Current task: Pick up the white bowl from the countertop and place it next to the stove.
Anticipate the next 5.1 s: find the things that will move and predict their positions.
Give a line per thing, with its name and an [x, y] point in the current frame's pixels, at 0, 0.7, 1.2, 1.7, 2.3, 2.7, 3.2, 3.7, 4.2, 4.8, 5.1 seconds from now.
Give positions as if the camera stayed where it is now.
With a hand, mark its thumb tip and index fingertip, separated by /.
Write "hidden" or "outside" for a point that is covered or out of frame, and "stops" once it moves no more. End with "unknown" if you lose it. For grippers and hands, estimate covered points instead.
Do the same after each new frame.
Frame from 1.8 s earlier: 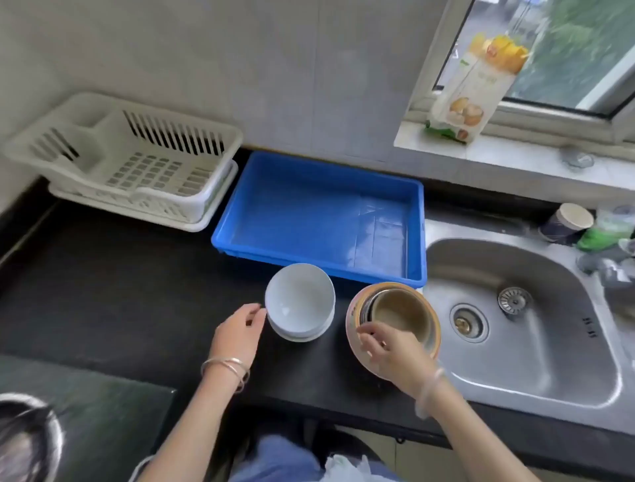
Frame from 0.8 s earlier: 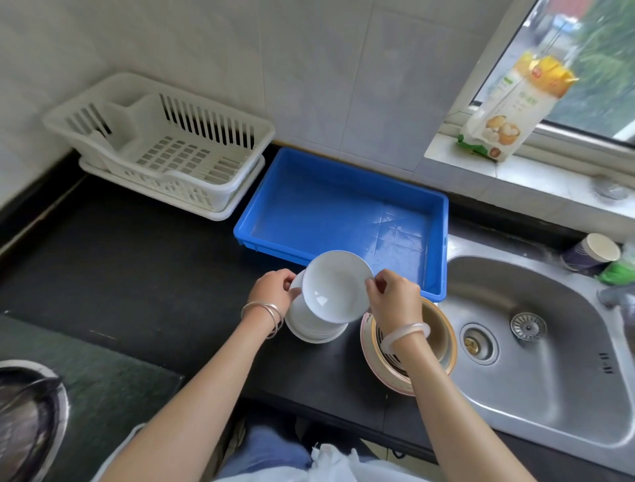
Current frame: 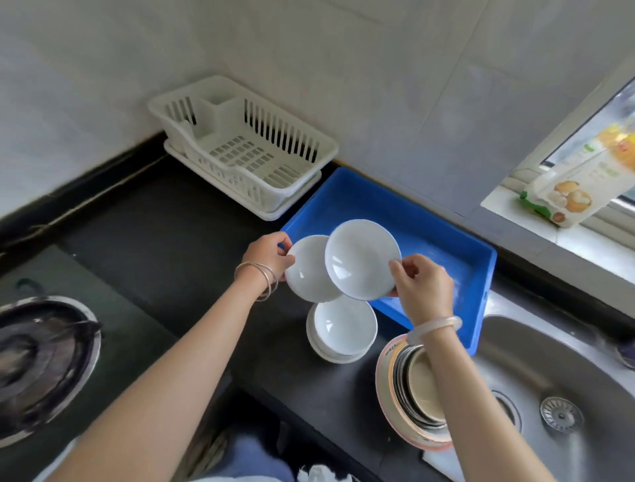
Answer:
small white bowl: [363, 259] [202, 189] [167, 177] [152, 172] [145, 168] stops
white bowl: [312, 268] [154, 219] [119, 201] [104, 200] stops
white bowl: [345, 325] [345, 325] [345, 325] [345, 325] [345, 325] [345, 325] [345, 325] [342, 327] [365, 318] [371, 298] [338, 262]
white bowl: hidden hidden hidden hidden hidden hidden hidden hidden [329, 323] [328, 301] [285, 269]
left hand: [293, 257]/[293, 253] [120, 224]/[116, 218] [92, 210]/[86, 207] [83, 213]/[77, 211] [86, 213]/[80, 211] [102, 215]/[90, 215] [277, 260]/[284, 257] [322, 302]/[327, 292] [324, 303]/[326, 295] [309, 284]/[315, 280] [258, 259]/[264, 253]
right hand: [397, 261]/[394, 276] [228, 187]/[226, 193] [195, 183]/[190, 182] [177, 179]/[176, 178] [161, 177]/[170, 176] [166, 171]/[170, 172] [326, 249]/[317, 249] [365, 318]/[372, 320] [395, 313]/[399, 320] [403, 298]/[402, 301] [364, 260]/[363, 263]

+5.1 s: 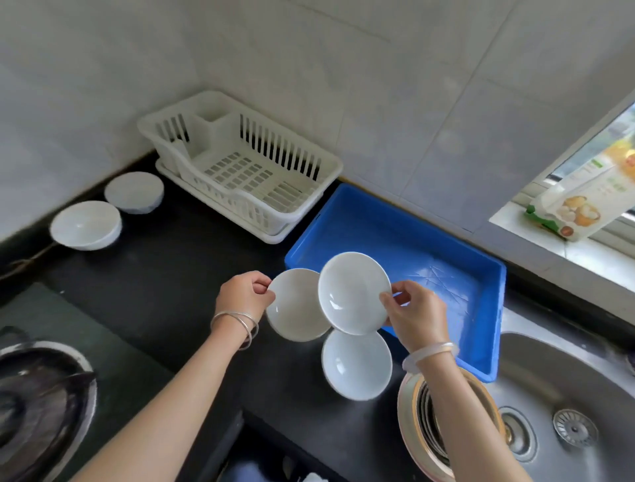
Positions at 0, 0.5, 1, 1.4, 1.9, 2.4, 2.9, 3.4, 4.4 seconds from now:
white bowl: [354, 293] [236, 249] [184, 226] [179, 228] [175, 225] [167, 217] stops
white bowl: [299, 304] [177, 279] [126, 261] [123, 261] stops
left hand: [269, 294]/[275, 287] [145, 291]/[144, 282] [102, 282]/[97, 275] [99, 282]/[94, 276] [104, 279]/[100, 277] [103, 279]/[100, 275] [107, 283]/[110, 284] [249, 299]/[257, 293] [326, 345]/[330, 333]
right hand: [384, 292]/[384, 296] [270, 247]/[266, 247] [218, 228]/[213, 227] [208, 231]/[208, 227] [201, 236]/[207, 223] [190, 228]/[198, 217] [194, 224]/[201, 219] [330, 294]/[322, 292] [402, 345]/[402, 341]

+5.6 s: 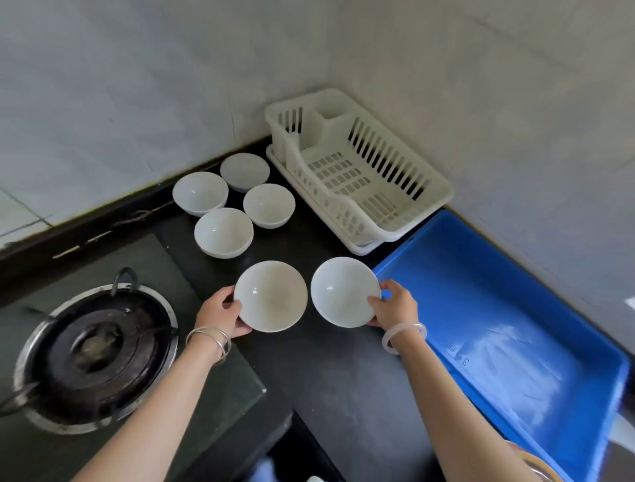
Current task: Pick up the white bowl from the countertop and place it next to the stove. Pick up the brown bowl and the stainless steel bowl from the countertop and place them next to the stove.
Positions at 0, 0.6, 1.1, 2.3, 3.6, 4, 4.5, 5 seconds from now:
shallow white bowl: [345, 291] [310, 263] [309, 262] [296, 244] stops
larger white bowl: [271, 296] [247, 283] [246, 283] [241, 274] stops
brown bowl: hidden hidden hidden outside outside outside outside [429, 363]
brown bowl: hidden hidden hidden hidden outside outside [501, 444] [357, 354]
left hand: [239, 304]/[242, 289] [215, 295]/[216, 279] [217, 294]/[217, 283] [279, 319]/[282, 321] [532, 478]/[528, 479] [529, 475]/outside [477, 410]/[478, 419] [328, 345]/[328, 350]
right hand: [373, 296]/[374, 288] [334, 268]/[336, 260] [329, 274]/[332, 268] [370, 284]/[359, 282] outside outside outside [450, 370]/[453, 371]

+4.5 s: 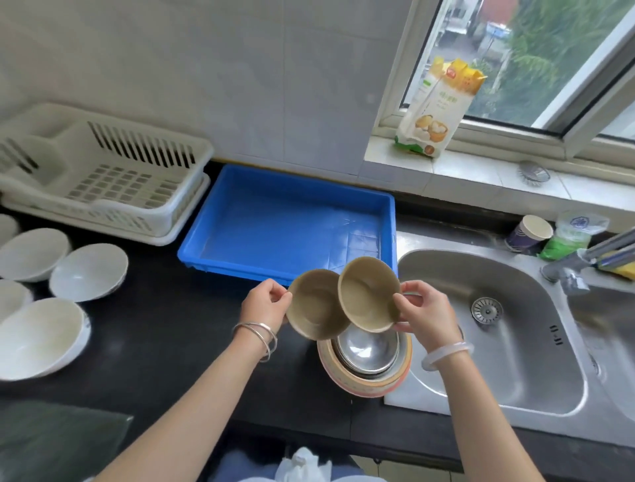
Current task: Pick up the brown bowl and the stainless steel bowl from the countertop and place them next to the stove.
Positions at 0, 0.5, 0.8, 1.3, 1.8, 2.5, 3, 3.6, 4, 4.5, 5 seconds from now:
brown bowl: [370, 294] [235, 287] [171, 281] [143, 290] stops
brown bowl: [317, 304] [195, 323] [146, 338] [122, 351] [117, 353] [112, 353] stops
stainless steel bowl: [367, 348] [367, 348] [367, 348] [367, 348] [367, 348] [367, 348] [363, 335] [378, 332] [401, 327] [386, 294] [280, 290]
stainless steel bowl: hidden hidden hidden hidden hidden hidden hidden [357, 352] [363, 342] [335, 307] [228, 334]
left hand: [287, 294]/[286, 299] [160, 335]/[156, 339] [111, 357]/[107, 360] [83, 375]/[80, 378] [81, 373]/[74, 372] [168, 324]/[171, 312] [337, 321]/[339, 307] [339, 314]/[343, 305] [348, 314]/[352, 312] [305, 296]/[308, 294] [193, 340]/[190, 336]
right hand: [394, 295]/[394, 294] [267, 281]/[267, 280] [208, 274]/[204, 270] [176, 282]/[177, 274] [174, 284]/[176, 277] [255, 276]/[247, 280] [395, 333]/[398, 329] [407, 328]/[412, 335] [429, 333]/[436, 337] [412, 303]/[411, 298] [313, 288]/[310, 283]

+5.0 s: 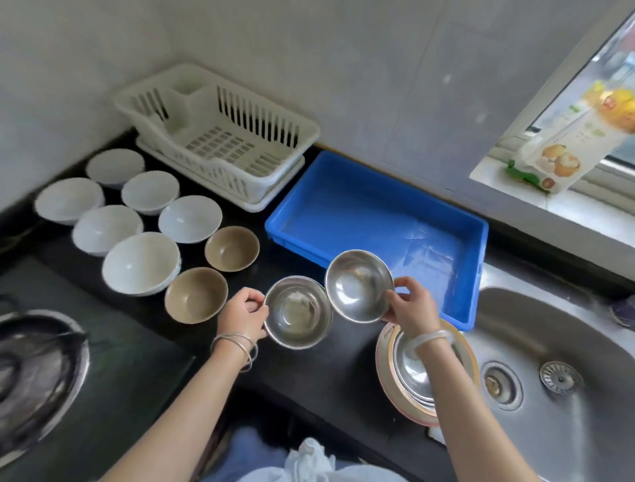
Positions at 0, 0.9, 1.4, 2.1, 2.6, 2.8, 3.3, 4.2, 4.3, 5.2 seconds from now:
stainless steel bowl: [359, 286] [277, 277] stops
stainless steel bowl: [297, 312] [243, 331] stops
left hand: [265, 307]/[266, 303] [211, 337]/[210, 331] [211, 333]/[213, 328] [205, 323]/[205, 318] [347, 316]/[347, 307] [404, 335]/[394, 318] [403, 325]/[404, 320] [403, 329]/[405, 316] [404, 330]/[407, 312] [404, 330]/[401, 322]
right hand: [388, 294]/[386, 289] [302, 278]/[305, 273] [301, 278]/[304, 274] [310, 279]/[309, 277] [440, 342]/[439, 332] [458, 374]/[467, 359] [458, 380]/[466, 368] [456, 378]/[467, 365] [459, 377]/[472, 365] [456, 367]/[462, 369]

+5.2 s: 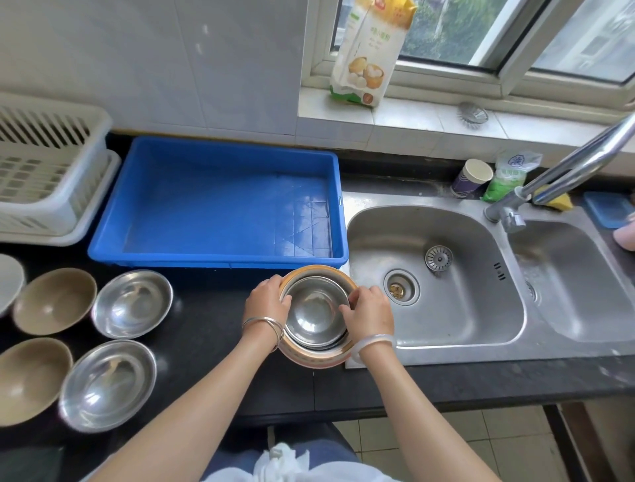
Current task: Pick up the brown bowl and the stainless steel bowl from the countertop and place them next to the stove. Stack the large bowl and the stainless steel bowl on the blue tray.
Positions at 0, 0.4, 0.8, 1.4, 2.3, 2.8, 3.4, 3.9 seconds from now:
stainless steel bowl: [316, 311] [314, 294] [277, 286] [249, 289] [200, 385] [196, 384] stops
stainless steel bowl: hidden [319, 334] [320, 314] [331, 288] [210, 300] [211, 301] [207, 303] [207, 303]
left hand: [289, 292]/[285, 286] [288, 279]/[289, 278] [246, 279]/[250, 286] [216, 289]/[224, 291] [169, 391]/[166, 400] [152, 400]/[154, 379] [200, 341]/[203, 327] [278, 311]/[273, 299]
right hand: [344, 301]/[350, 300] [344, 292]/[348, 293] [350, 309]/[357, 291] [368, 276]/[364, 287] [245, 299]/[242, 302] [237, 300]/[238, 299] [315, 284]/[314, 266] [356, 304]/[350, 305]

